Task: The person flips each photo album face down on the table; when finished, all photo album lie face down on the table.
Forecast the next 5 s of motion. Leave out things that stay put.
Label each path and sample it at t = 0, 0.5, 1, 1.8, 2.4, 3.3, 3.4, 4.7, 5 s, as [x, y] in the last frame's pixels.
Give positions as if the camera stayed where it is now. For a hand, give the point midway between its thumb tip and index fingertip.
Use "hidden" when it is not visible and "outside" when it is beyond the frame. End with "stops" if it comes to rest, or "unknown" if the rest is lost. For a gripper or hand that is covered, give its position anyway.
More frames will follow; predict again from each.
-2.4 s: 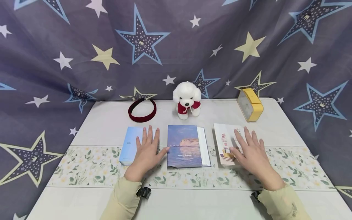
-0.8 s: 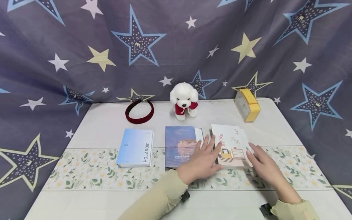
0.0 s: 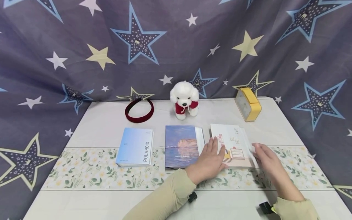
white illustrated photo album: [230, 145] [230, 145] [230, 145] [230, 145] [230, 145] [233, 144] [233, 144] [223, 142] [221, 143]
right hand: [251, 144] [254, 141] [254, 141] [254, 145] [255, 145] [250, 143] [249, 142] [229, 143] [226, 147]

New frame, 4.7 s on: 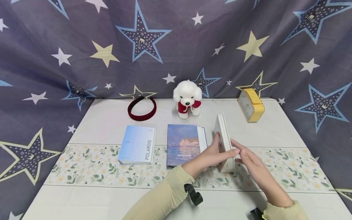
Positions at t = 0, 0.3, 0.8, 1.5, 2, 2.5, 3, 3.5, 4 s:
white illustrated photo album: [225, 142] [224, 143] [227, 143] [233, 143] stops
left hand: [222, 139] [220, 140] [222, 138] [219, 139] [221, 149] [220, 151] [219, 152] [219, 152] [218, 159]
right hand: [232, 144] [228, 147] [228, 152] [235, 153] [238, 152] [241, 152] stops

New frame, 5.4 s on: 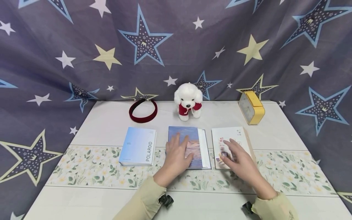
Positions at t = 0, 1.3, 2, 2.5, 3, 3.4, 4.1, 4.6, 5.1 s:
purple seascape photo album: [188, 148] [188, 148] [188, 148] [187, 147] [188, 147] [188, 146] [185, 143] [182, 142] [180, 143]
left hand: [187, 144] [177, 147] [177, 147] [177, 147] [179, 147] [182, 145] unknown
right hand: [218, 148] [197, 152] [203, 145] [205, 143] [206, 142] [202, 143] [192, 147] [186, 150] [181, 153]

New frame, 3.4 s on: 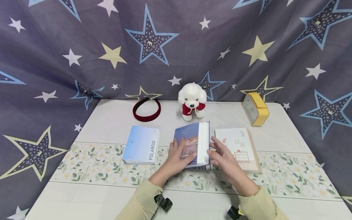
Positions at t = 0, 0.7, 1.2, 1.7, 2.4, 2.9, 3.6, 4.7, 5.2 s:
purple seascape photo album: [191, 145] [189, 143] [185, 142] [183, 142] [188, 141] [190, 141] [190, 142] [190, 144] [190, 145]
right hand: [206, 143] [196, 147] [190, 150] [184, 152] [188, 151] [192, 149] [196, 149] [197, 151] [197, 152]

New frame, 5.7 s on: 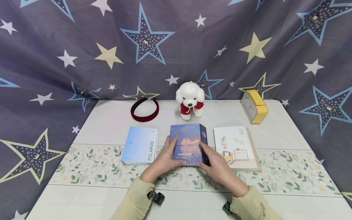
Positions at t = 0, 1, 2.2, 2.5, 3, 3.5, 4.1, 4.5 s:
left hand: [178, 147] [175, 147] [136, 139] [134, 141] [135, 143] stops
right hand: [195, 152] [190, 150] [164, 154] [157, 157] [149, 159] [147, 158] [150, 154] [153, 153]

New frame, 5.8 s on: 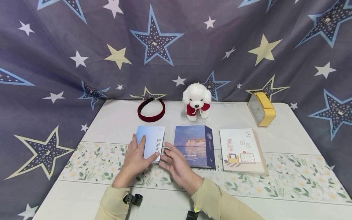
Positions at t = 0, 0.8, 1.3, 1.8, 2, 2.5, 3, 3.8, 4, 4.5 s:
left hand: [147, 144] [149, 142] [149, 140] [149, 139] [147, 139] [141, 139] [134, 138] [132, 140] [135, 141] [138, 145]
right hand: [162, 146] [159, 143] [155, 146] [151, 149] [151, 151] [152, 153] [154, 152] stops

